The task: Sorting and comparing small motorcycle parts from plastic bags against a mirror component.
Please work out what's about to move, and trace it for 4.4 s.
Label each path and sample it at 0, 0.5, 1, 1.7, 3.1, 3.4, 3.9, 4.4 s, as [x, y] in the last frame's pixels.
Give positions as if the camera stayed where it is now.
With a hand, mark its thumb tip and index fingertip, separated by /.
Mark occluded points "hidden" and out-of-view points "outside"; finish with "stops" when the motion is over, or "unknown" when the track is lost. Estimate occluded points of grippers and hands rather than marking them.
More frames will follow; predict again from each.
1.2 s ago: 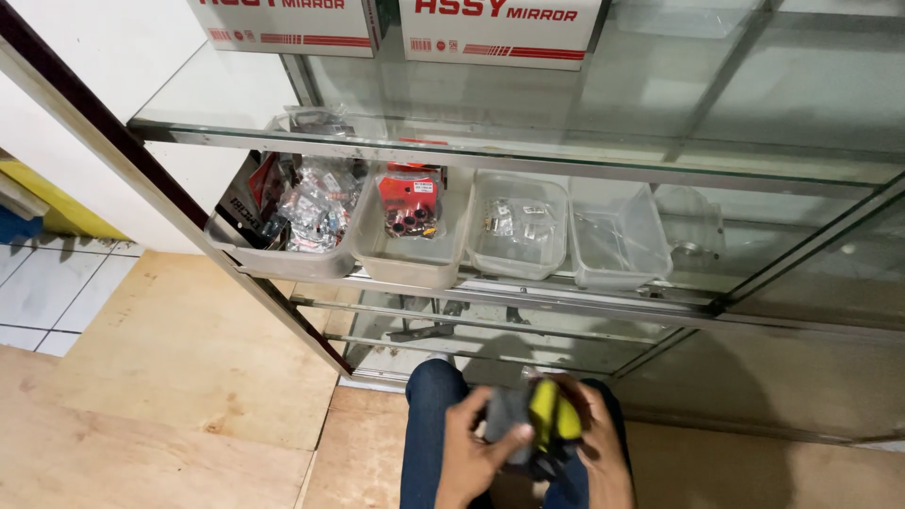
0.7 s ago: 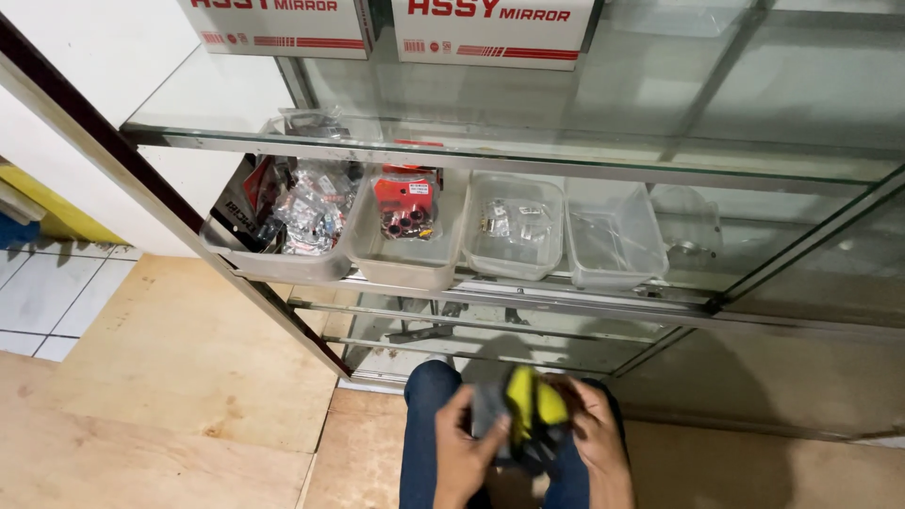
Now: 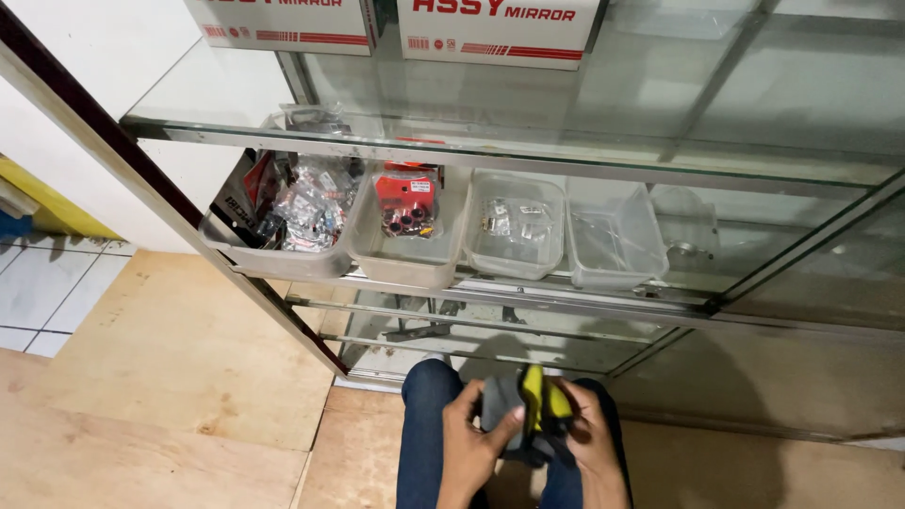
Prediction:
gray and yellow cloth: [526, 413] [533, 417] [534, 429] [512, 401] [528, 420] [498, 385] [519, 400] [536, 409]
left hand: [523, 410]/[506, 400] [525, 416]/[510, 403] [514, 425]/[508, 410] [500, 398]/[488, 388] [501, 417]/[485, 387] [483, 388]/[476, 377] [504, 395]/[498, 388] [528, 404]/[514, 392]
right hand: [551, 402]/[544, 382] [555, 406]/[542, 389] [553, 399]/[539, 383] [550, 403]/[536, 397] [548, 410]/[560, 372] [546, 404]/[537, 396] [548, 409]/[540, 397] [554, 414]/[567, 377]

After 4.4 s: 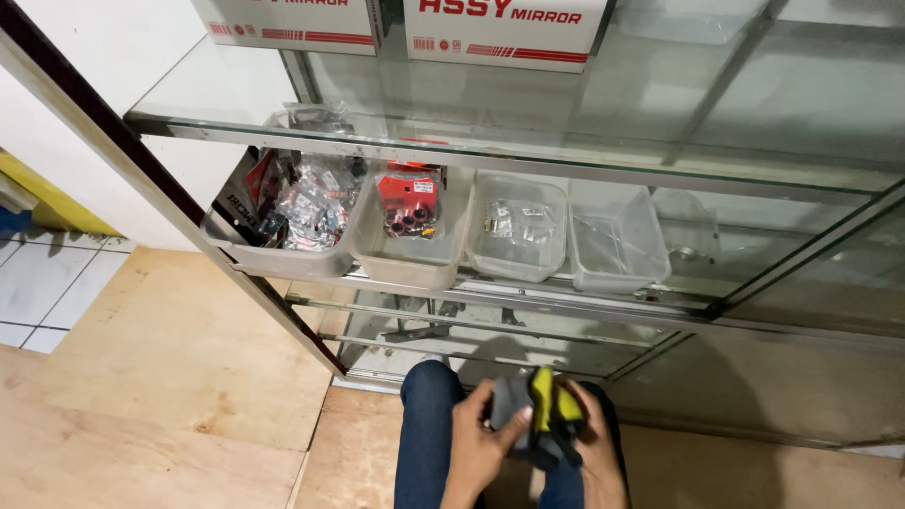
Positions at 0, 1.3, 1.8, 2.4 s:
gray and yellow cloth: [537, 413] [511, 396] [523, 403] [522, 401]
left hand: [530, 408]/[516, 396] [509, 396]/[492, 381] [518, 399]/[499, 390] [515, 399]/[497, 386]
right hand: [554, 418]/[567, 381] [552, 412]/[545, 390] [554, 413]/[543, 394] [557, 418]/[562, 393]

